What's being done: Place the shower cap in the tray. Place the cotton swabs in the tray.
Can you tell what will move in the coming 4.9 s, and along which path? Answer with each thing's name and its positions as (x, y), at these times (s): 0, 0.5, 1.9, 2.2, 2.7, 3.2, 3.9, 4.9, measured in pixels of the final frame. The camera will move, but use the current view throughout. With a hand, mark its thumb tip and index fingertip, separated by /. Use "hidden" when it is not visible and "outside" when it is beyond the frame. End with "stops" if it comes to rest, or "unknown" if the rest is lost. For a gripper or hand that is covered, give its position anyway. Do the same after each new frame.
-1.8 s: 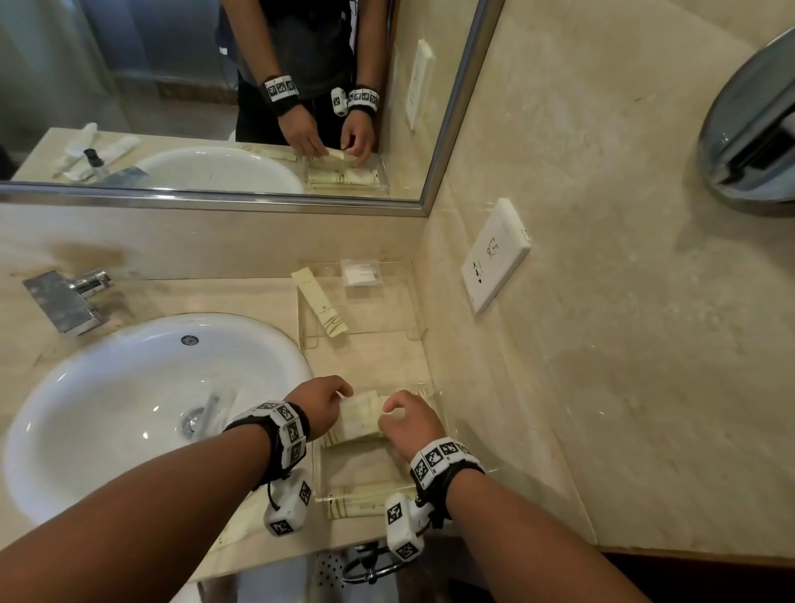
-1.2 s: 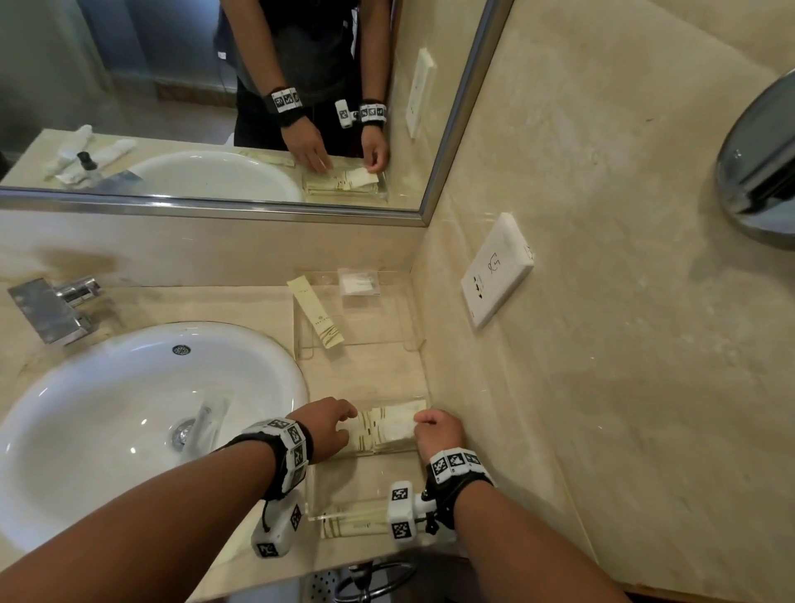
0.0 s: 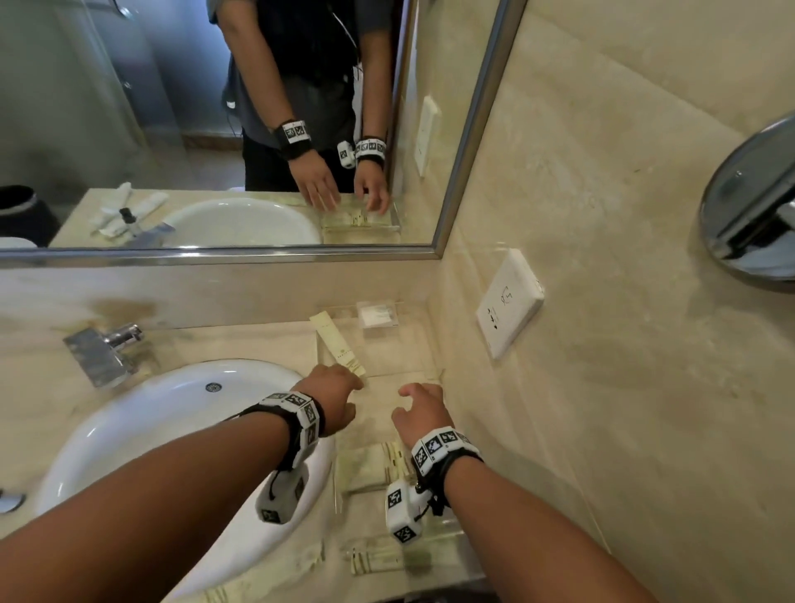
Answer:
clear packet of cotton swabs: (376, 316) (376, 316) (375, 319) (376, 318) (376, 317) (375, 410) (360, 460) (361, 467)
flat cream care kit packet: (335, 344) (335, 344) (339, 340) (340, 346) (335, 336) (327, 379) (306, 417) (365, 446)
left hand: (354, 402)/(361, 378) (340, 335)/(345, 315) (320, 346)/(349, 333) (331, 339)/(343, 335) (316, 343)/(326, 337) (316, 392)/(309, 386) (299, 429)/(293, 424) (351, 447)/(360, 429)
right hand: (402, 409)/(402, 395) (382, 350)/(385, 336) (372, 320)/(391, 319) (374, 321)/(387, 325) (382, 327)/(386, 315) (393, 416)/(387, 392) (374, 456)/(374, 436) (403, 440)/(398, 428)

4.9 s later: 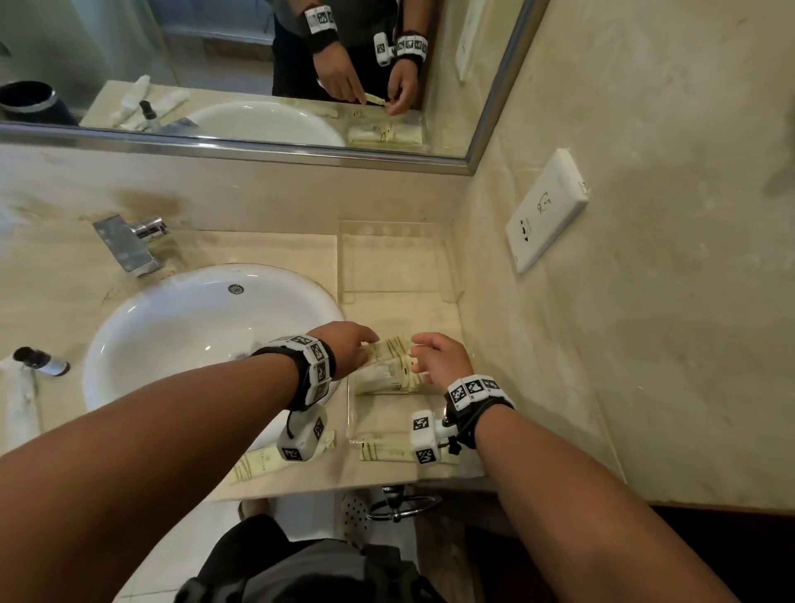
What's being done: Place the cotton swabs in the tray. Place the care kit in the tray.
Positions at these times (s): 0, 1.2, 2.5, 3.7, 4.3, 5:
flat cream care kit packet: (381, 349) (413, 412) (393, 419) stops
long cream toiletry packet: (404, 451) (404, 451) (404, 451) (404, 451) (402, 466) (397, 479)
long cream toiletry packet: (271, 459) (271, 459) (271, 459) (271, 459) (297, 460) (295, 460)
left hand: (367, 349)/(377, 335) (360, 410)/(376, 399) (360, 393)/(370, 380) (293, 463)/(303, 432) (280, 476)/(294, 443) (260, 478)/(273, 455)
right hand: (418, 350)/(413, 339) (449, 411)/(449, 416) (445, 398)/(438, 393) (409, 483)/(407, 460) (414, 486)/(408, 451) (404, 483)/(404, 460)

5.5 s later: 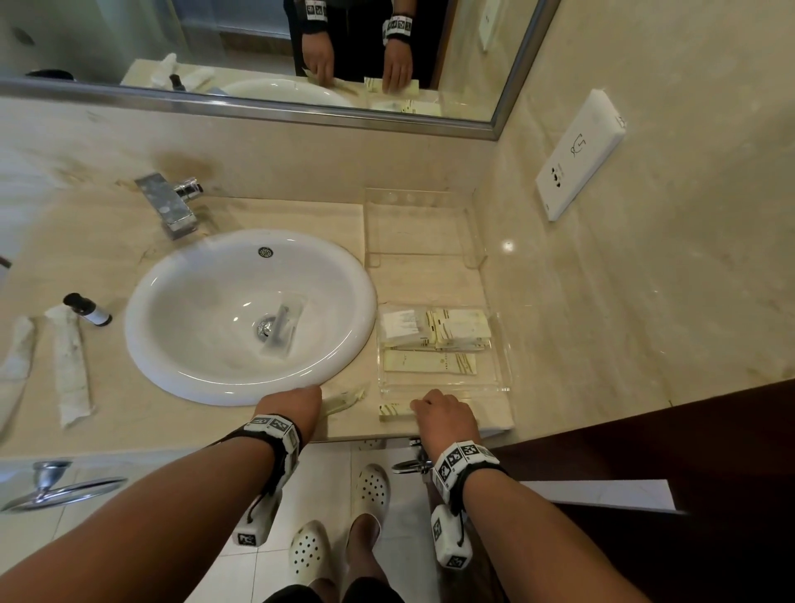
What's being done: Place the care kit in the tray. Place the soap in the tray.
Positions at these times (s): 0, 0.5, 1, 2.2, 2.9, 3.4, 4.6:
long cream toiletry packet: (422, 408) (428, 387) (424, 367) (428, 382) stops
long cream toiletry packet: (327, 404) (332, 370) (365, 337) (422, 354) (447, 357) (436, 362) hidden
left hand: (301, 409)/(307, 404) (314, 375)/(313, 372) (356, 341)/(347, 343) (397, 343)/(404, 344) (418, 371)/(422, 372) (403, 375)/(405, 370) (232, 322)/(238, 310)
right hand: (433, 443)/(419, 426) (433, 401)/(414, 383) (442, 373)/(421, 357) (453, 374)/(438, 372) (472, 382)/(457, 368) (464, 385)/(448, 362) (330, 313)/(314, 302)

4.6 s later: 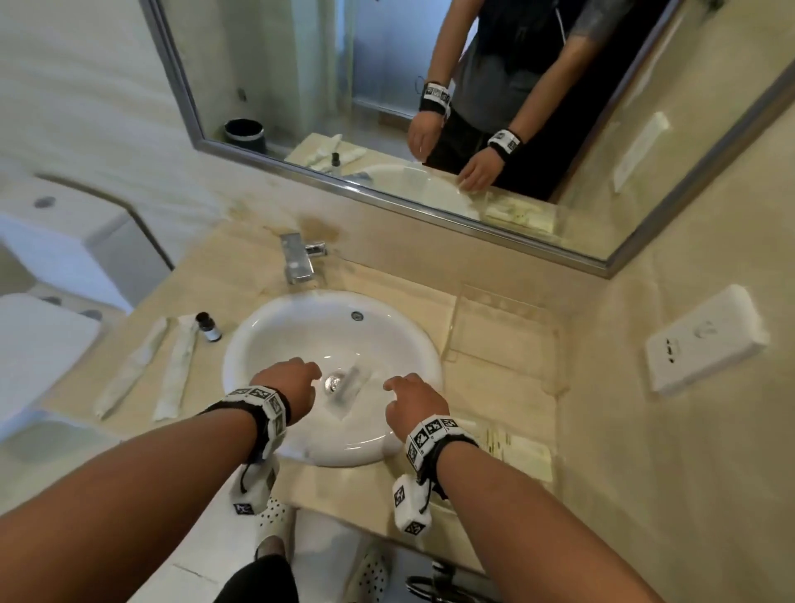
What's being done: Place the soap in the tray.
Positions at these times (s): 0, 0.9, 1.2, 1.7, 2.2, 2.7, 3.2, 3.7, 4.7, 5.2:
razor in translucent wrapper: (349, 385) hidden hidden (355, 356) (340, 313) (342, 275) (411, 302) (479, 351) (553, 480) (549, 477)
left hand: (311, 382)/(319, 370) (314, 315)/(319, 306) (308, 317)/(312, 310) (296, 324)/(302, 320) (319, 306)/(321, 301) (354, 263)/(349, 278) (416, 292)/(412, 297) (464, 320)/(467, 332) (525, 454)/(525, 435) (531, 471)/(547, 459)
right hand: (397, 402)/(385, 383) (345, 359)/(351, 345) (333, 377)/(344, 369) (338, 376)/(348, 368) (350, 318)/(341, 302) (351, 286)/(349, 238) (406, 313)/(406, 322) (472, 367)/(472, 367) (548, 501)/(553, 495) (549, 506)/(560, 476)

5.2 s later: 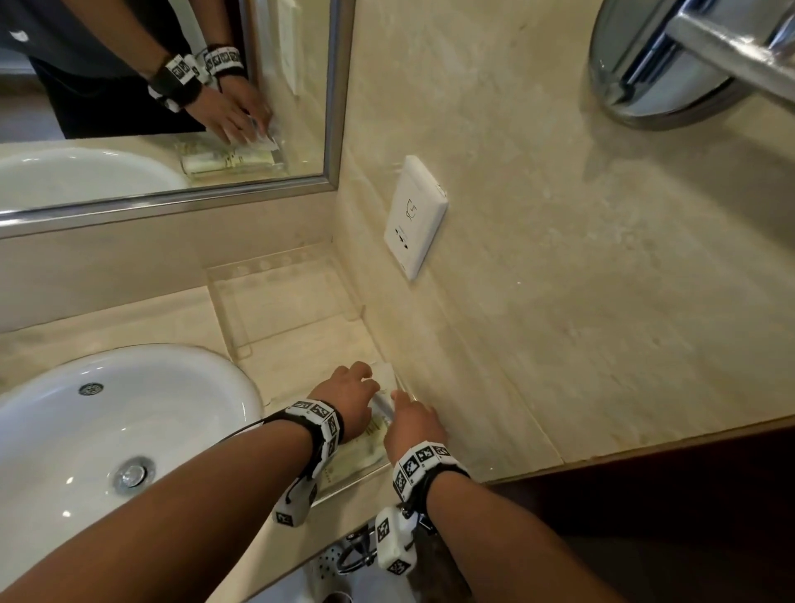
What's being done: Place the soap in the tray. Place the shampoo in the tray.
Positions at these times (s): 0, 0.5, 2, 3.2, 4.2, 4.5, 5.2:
left hand: (370, 405)/(377, 383) (372, 416)/(385, 392) (359, 409)/(365, 390) (31, 490)/(27, 453) outside outside outside
right hand: (398, 419)/(394, 387) (396, 429)/(399, 396) (378, 429)/(385, 390) (174, 418)/(149, 379) outside outside outside

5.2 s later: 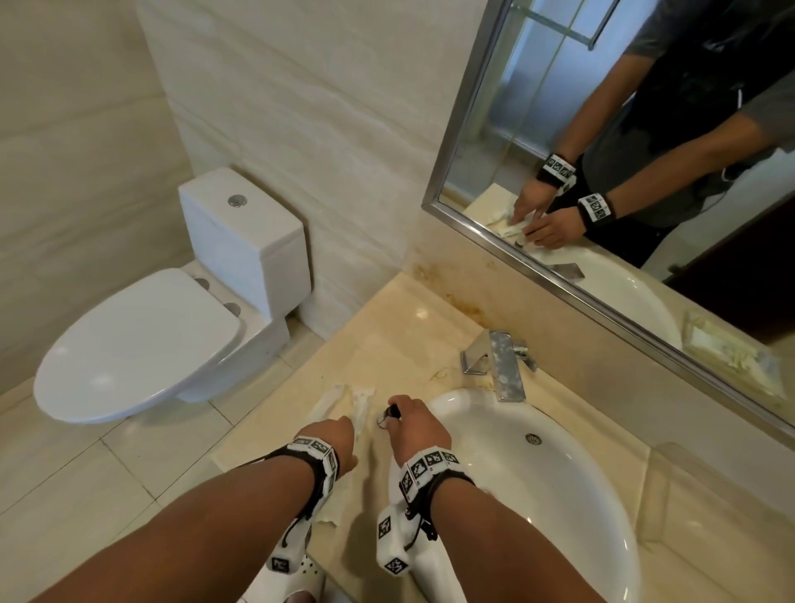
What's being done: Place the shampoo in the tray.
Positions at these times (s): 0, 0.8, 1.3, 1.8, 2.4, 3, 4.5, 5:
small dark bottle with white label: (389, 415) (459, 441) (616, 554) outside outside outside outside outside
long white wrapped toiletry: (352, 441) (418, 434) (586, 523) outside outside outside outside outside
left hand: (353, 452)/(339, 430) (401, 445)/(395, 435) (564, 513)/(552, 506) outside outside outside outside outside
right hand: (394, 414)/(391, 401) (464, 439)/(464, 432) (620, 551)/(615, 562) outside outside outside outside outside

